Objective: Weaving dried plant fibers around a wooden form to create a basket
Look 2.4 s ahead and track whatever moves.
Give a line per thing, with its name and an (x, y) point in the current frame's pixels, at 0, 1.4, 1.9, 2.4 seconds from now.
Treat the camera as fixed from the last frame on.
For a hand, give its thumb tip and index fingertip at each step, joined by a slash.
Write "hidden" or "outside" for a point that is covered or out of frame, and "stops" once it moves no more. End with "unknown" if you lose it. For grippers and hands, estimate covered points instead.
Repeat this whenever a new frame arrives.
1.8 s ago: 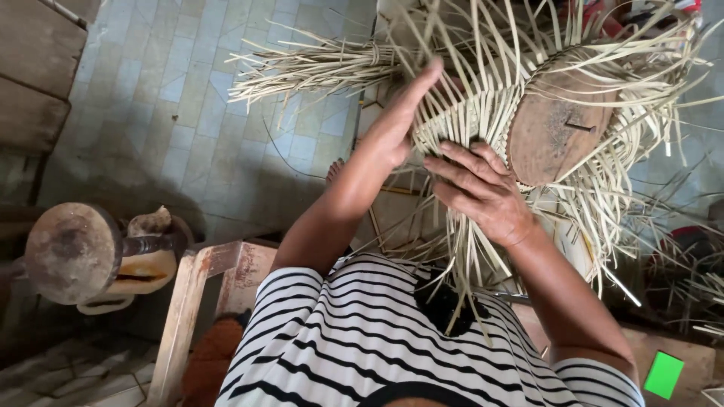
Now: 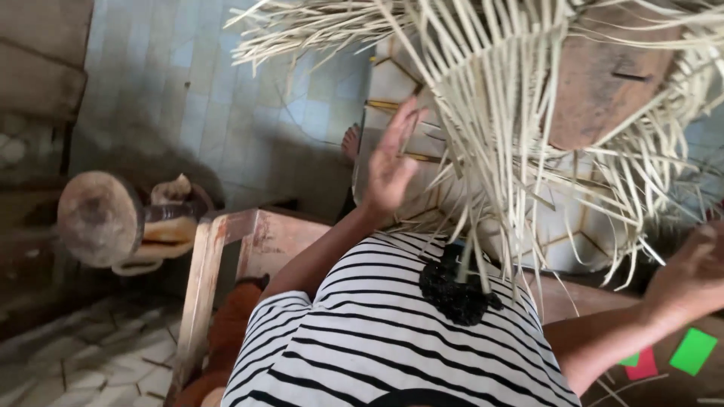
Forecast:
tied bundle of dried fibers: (334, 20) (289, 18) (173, 77) (190, 79)
left hand: (423, 158)/(409, 108) (337, 12)/outside (190, 62)/(175, 54) (212, 75)/(202, 64)
right hand: (711, 233)/(705, 254) (653, 208)/(660, 191) unknown

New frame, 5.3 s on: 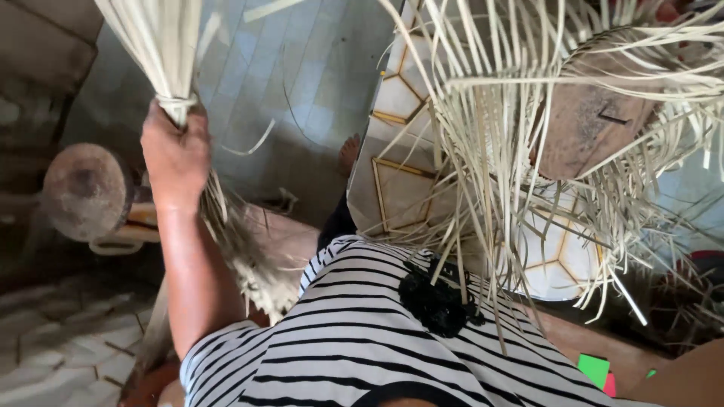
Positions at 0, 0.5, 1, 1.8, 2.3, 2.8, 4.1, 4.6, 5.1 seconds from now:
tied bundle of dried fibers: (187, 141) (293, 249) (313, 239) stops
single long fiber strip: hidden hidden hidden outside hidden hidden outside (614, 78) outside
left hand: (192, 115)/(188, 118) (280, 281)/(271, 277) (599, 188)/(666, 165) unknown

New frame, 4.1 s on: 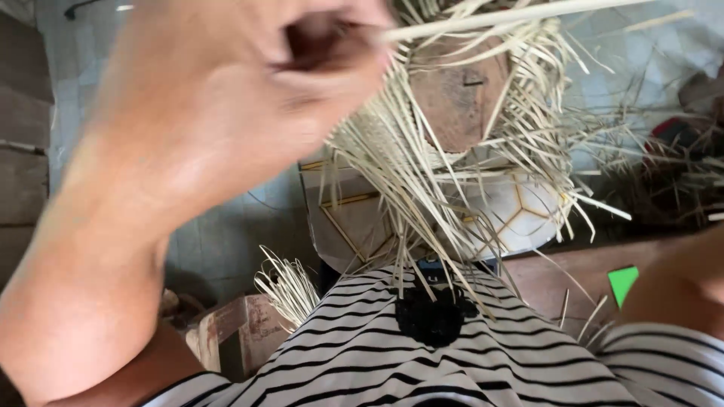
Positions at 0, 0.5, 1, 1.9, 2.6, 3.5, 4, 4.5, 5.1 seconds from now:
single long fiber strip: (520, 16) (365, 94) (350, 35) (331, 127) (360, 102) (355, 99) (350, 100) (364, 94) (358, 95)
left hand: (336, 42)/(306, 96) (155, 133)/(180, 145) (281, 81)/(286, 103) (211, 215)/(209, 199) (312, 150)/(320, 153) (307, 151)/(312, 154) (302, 154)/(313, 157) (316, 154)/(317, 143) (321, 150)/(322, 137)

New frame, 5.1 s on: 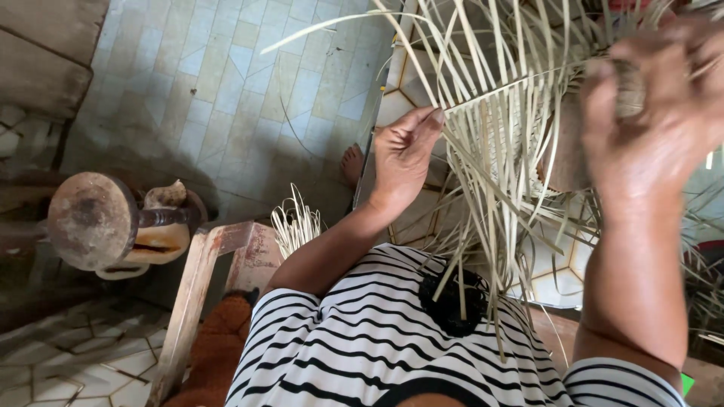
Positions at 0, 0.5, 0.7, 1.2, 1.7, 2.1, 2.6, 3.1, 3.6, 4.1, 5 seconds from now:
partly woven fiber basket on wooden form: (543, 130) (567, 121) (566, 118) (553, 122) (547, 129) (535, 132) (521, 129) (527, 130) (534, 137) (549, 124) (564, 125)
single long fiber strip: (515, 83) (526, 84) (524, 84) (513, 88) (513, 91) (490, 101) (509, 87) (493, 94) (524, 80) (528, 78) hidden
left hand: (441, 121)/(448, 108) (439, 120)/(448, 114) (438, 119)/(446, 118) (436, 121)/(445, 116) (436, 123)/(444, 117) (435, 126)/(442, 116) (434, 136)/(436, 121) (427, 135)/(434, 119) (433, 127)/(436, 119) (441, 122)/(440, 109) (443, 119)/(445, 108)
right hand: (602, 59)/(602, 53) (524, 123)/(547, 124) (519, 117)/(552, 115) (513, 108)/(553, 94) (505, 107)/(536, 87) (469, 132)/(468, 106) (434, 117)/(433, 109) (445, 142)/(435, 132) (414, 97)/(426, 89) (447, 112)/(446, 103) (425, 82)/(435, 72)

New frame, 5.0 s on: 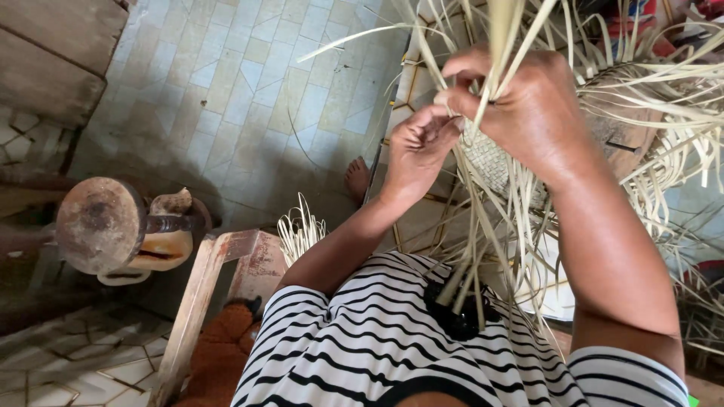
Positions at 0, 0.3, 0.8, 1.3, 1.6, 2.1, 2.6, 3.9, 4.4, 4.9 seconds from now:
partly woven fiber basket on wooden form: (577, 136) (574, 133) (581, 135) (581, 133) (588, 135) (598, 131) (597, 138) (604, 141) (593, 133) (580, 133)
single long fiber strip: hidden hidden hidden (535, 107) (552, 102) (555, 103) (559, 104) hidden (560, 97) (548, 97)
left hand: (458, 130)/(460, 120) (459, 128)/(462, 119) (466, 131)/(467, 133) (467, 126)/(472, 111) (469, 126)/(474, 121) (474, 125)/(480, 110) (483, 125)/(486, 120) (501, 124)/(497, 120) (499, 117)/(502, 121) (500, 111)/(504, 111)
right hand: (444, 94)/(454, 86) (467, 134)/(471, 124) (460, 96)/(464, 101) (479, 144)/(475, 138) (483, 129)/(478, 130) (491, 120)/(494, 125) (489, 123)/(486, 120) (503, 54)/(499, 72) (533, 114)/(543, 130) (512, 130)/(541, 131)

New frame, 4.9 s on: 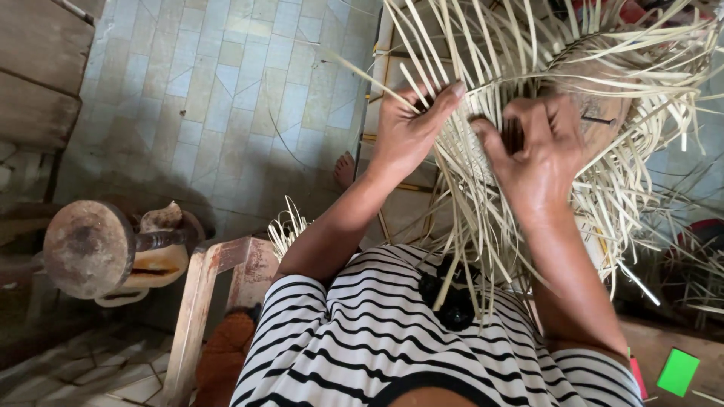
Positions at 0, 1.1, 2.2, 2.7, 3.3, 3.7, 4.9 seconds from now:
partly woven fiber basket on wooden form: (543, 113) (525, 120) (531, 122) (547, 121) (554, 126) stops
single long fiber strip: (509, 79) (487, 90) (488, 91) hidden hidden hidden hidden
left hand: (463, 98)/(468, 98) (423, 97)/(395, 132) (460, 110)/(460, 99) (456, 116)/(452, 103) (468, 103)/(467, 107) (443, 123)/(428, 78) (558, 257)/(570, 261)
right hand: (481, 115)/(509, 114) (458, 121)/(480, 123) (514, 90)/(515, 93) (476, 139)/(480, 137) (519, 185)/(503, 173) (565, 282)/(552, 276) (632, 253)/(612, 257)

